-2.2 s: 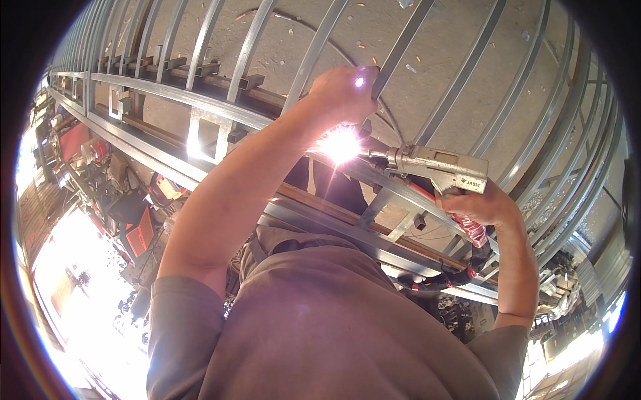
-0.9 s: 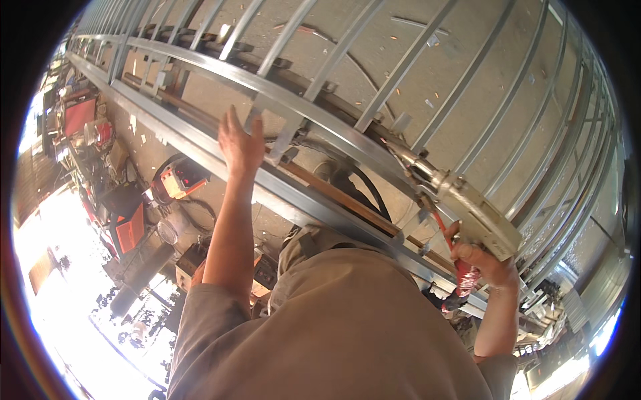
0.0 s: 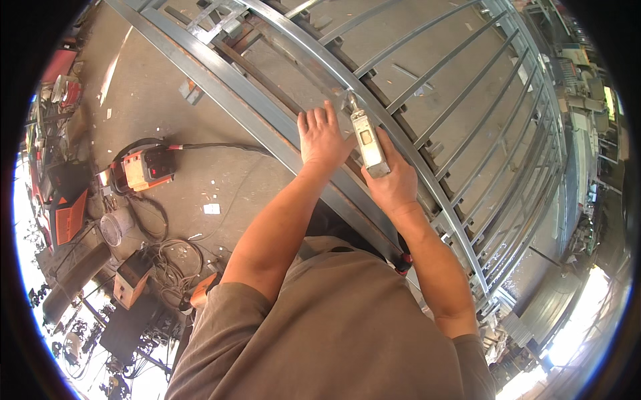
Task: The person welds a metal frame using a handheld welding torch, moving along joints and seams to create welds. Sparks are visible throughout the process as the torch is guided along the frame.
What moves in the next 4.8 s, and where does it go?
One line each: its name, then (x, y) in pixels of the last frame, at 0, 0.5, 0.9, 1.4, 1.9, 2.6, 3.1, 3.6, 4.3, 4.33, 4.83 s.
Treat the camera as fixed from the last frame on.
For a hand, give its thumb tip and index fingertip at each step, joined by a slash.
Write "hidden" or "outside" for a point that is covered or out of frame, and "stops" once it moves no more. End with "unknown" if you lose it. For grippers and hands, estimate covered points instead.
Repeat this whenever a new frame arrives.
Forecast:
handheld welding torch with red grip: (369, 143) (359, 145) (362, 148) (381, 178) (382, 177) (388, 183) (411, 182) (375, 146) (375, 149) (375, 149) (388, 153)
left hand: (355, 135)/(323, 100) (340, 130)/(327, 102) (341, 128)/(328, 100) (359, 134)/(328, 101) (361, 134)/(327, 101) (360, 133)/(326, 100) (277, 114)/(244, 110) (248, 119)/(231, 136) (249, 119)/(236, 137) stops
right hand: (365, 165)/(378, 127) (362, 164)/(370, 128) (363, 164)/(374, 129) (380, 195)/(392, 161) (381, 197)/(396, 164) (385, 201)/(401, 166) (403, 208)/(403, 185) (373, 171)/(365, 164) (373, 177)/(371, 174) (374, 177)/(371, 174) (387, 181)/(383, 176)

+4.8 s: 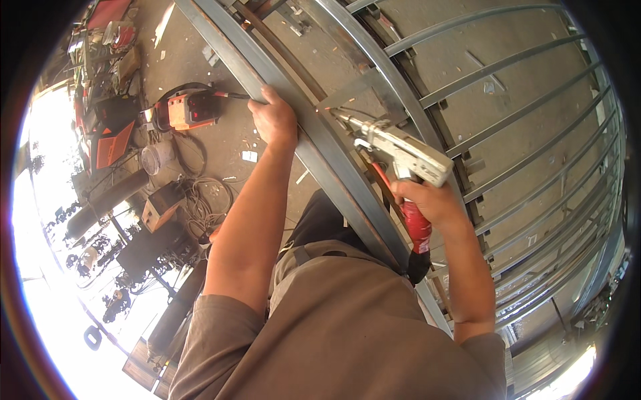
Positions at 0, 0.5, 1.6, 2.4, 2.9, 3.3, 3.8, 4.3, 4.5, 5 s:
handheld welding torch with red grip: (409, 155) (423, 190) (424, 197) (458, 314) (444, 280) (439, 278) (439, 281) (437, 300) (437, 314) (444, 302)
left hand: (265, 86)/(259, 102) (264, 84)/(258, 102) (267, 83)/(262, 101) (400, 202)/(401, 177) (430, 241)/(435, 222) (430, 242)/(436, 224) stops
right hand: (395, 189)/(394, 181) (408, 217)/(406, 202) (409, 224)/(409, 214) (442, 322)/(470, 308) (434, 292)/(459, 276) (430, 291)/(455, 274) (431, 291)/(454, 276) (427, 306)/(455, 294) (422, 320)/(452, 310) (432, 309)/(458, 299)

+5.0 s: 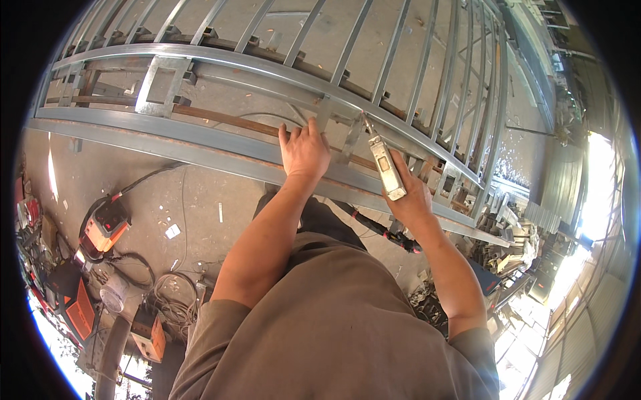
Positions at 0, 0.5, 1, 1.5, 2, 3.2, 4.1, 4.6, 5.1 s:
handheld welding torch with red grip: (387, 167) (382, 167) (386, 167) (436, 173) (377, 136) (381, 140) (406, 158) stops
left hand: (322, 135)/(311, 119) (323, 135)/(312, 121) (322, 134)/(312, 121) (250, 128)/(224, 115) (211, 133)/(188, 133) (211, 132)/(187, 132) (206, 133)/(183, 133) stops
right hand: (386, 188)/(394, 149) (382, 187)/(390, 149) (386, 185)/(395, 148) (430, 202)/(422, 171) (386, 163)/(378, 157) (390, 165)/(376, 157) (417, 181)/(406, 173) stops

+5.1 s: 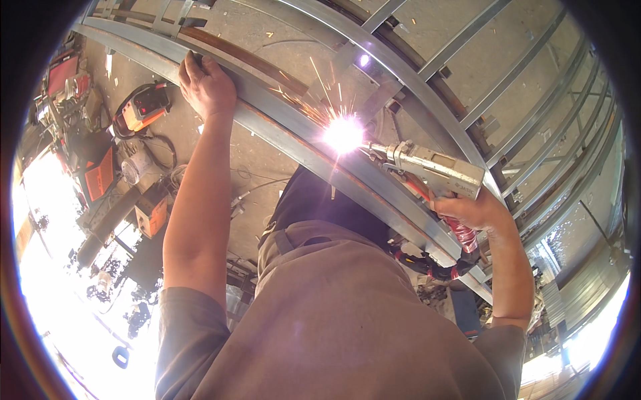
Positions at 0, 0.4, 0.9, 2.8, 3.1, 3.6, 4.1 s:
handheld welding torch with red grip: (442, 172) (447, 178) (497, 341) hidden hidden (537, 99) (484, 57)
left hand: (209, 57)/(188, 52) (210, 55)/(191, 51) (227, 58)/(207, 50) (413, 271)/(419, 254) (384, 256)/(386, 241) outside (408, 6)/(391, 1)
right hand: (435, 204)/(428, 185) (443, 215)/(435, 190) (487, 344)/(507, 320) unknown

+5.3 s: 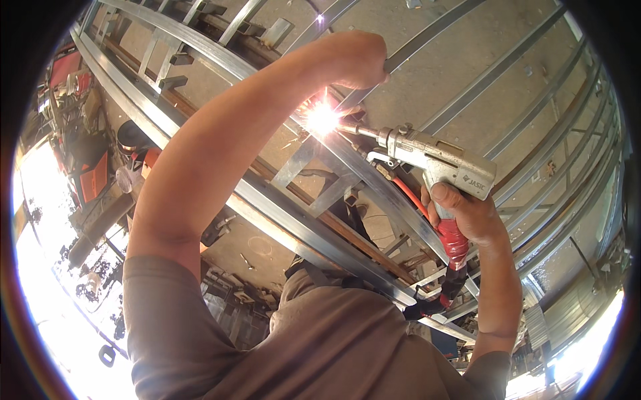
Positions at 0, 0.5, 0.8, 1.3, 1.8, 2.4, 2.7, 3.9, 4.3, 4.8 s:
handheld welding torch with red grip: (444, 163) (445, 164) (446, 165) (446, 166) (448, 169) (455, 174) (491, 205) (475, 208) stops
left hand: (385, 77)/(370, 68) (385, 77)/(369, 68) (385, 76)/(370, 68) (384, 76)/(369, 68) (385, 76)/(369, 67) (382, 77)/(368, 69) (419, 68)/(408, 47) (422, 135)/(424, 106) (422, 135)/(425, 104) (421, 131)/(427, 101)
right hand: (432, 190)/(428, 190) (432, 192)/(427, 187) (432, 193)/(426, 186) (431, 193)/(426, 185) (434, 195)/(428, 187) (448, 204)/(438, 190) (487, 233)/(474, 214) (464, 234)/(455, 216) (464, 234)/(457, 221) (466, 237)/(459, 225)

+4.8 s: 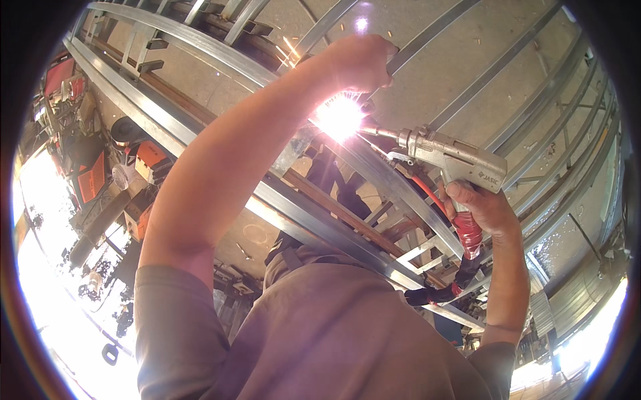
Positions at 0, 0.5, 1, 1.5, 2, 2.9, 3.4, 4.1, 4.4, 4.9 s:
handheld welding torch with red grip: (460, 160) (488, 205) (478, 198) (477, 199) (479, 201) (487, 212) (555, 281) (534, 285) (503, 237) (493, 223)
left hand: (387, 81)/(392, 53) (435, 123)/(431, 88) (413, 145)/(428, 93) (409, 142)/(427, 91) (409, 142)/(427, 89) (430, 100)/(414, 60) (363, 217)/(356, 196) (444, 166)/(439, 134) (441, 173)/(449, 129) (435, 178)/(443, 131)
right hand: (449, 188)/(442, 178) (479, 228)/(471, 209) (469, 222)/(462, 211) (468, 223)/(461, 208) (467, 225)/(460, 212) (477, 237)/(474, 222) (537, 298)/(537, 284) (518, 314)/(528, 291) (490, 263)/(489, 249) (482, 250)/(480, 238)

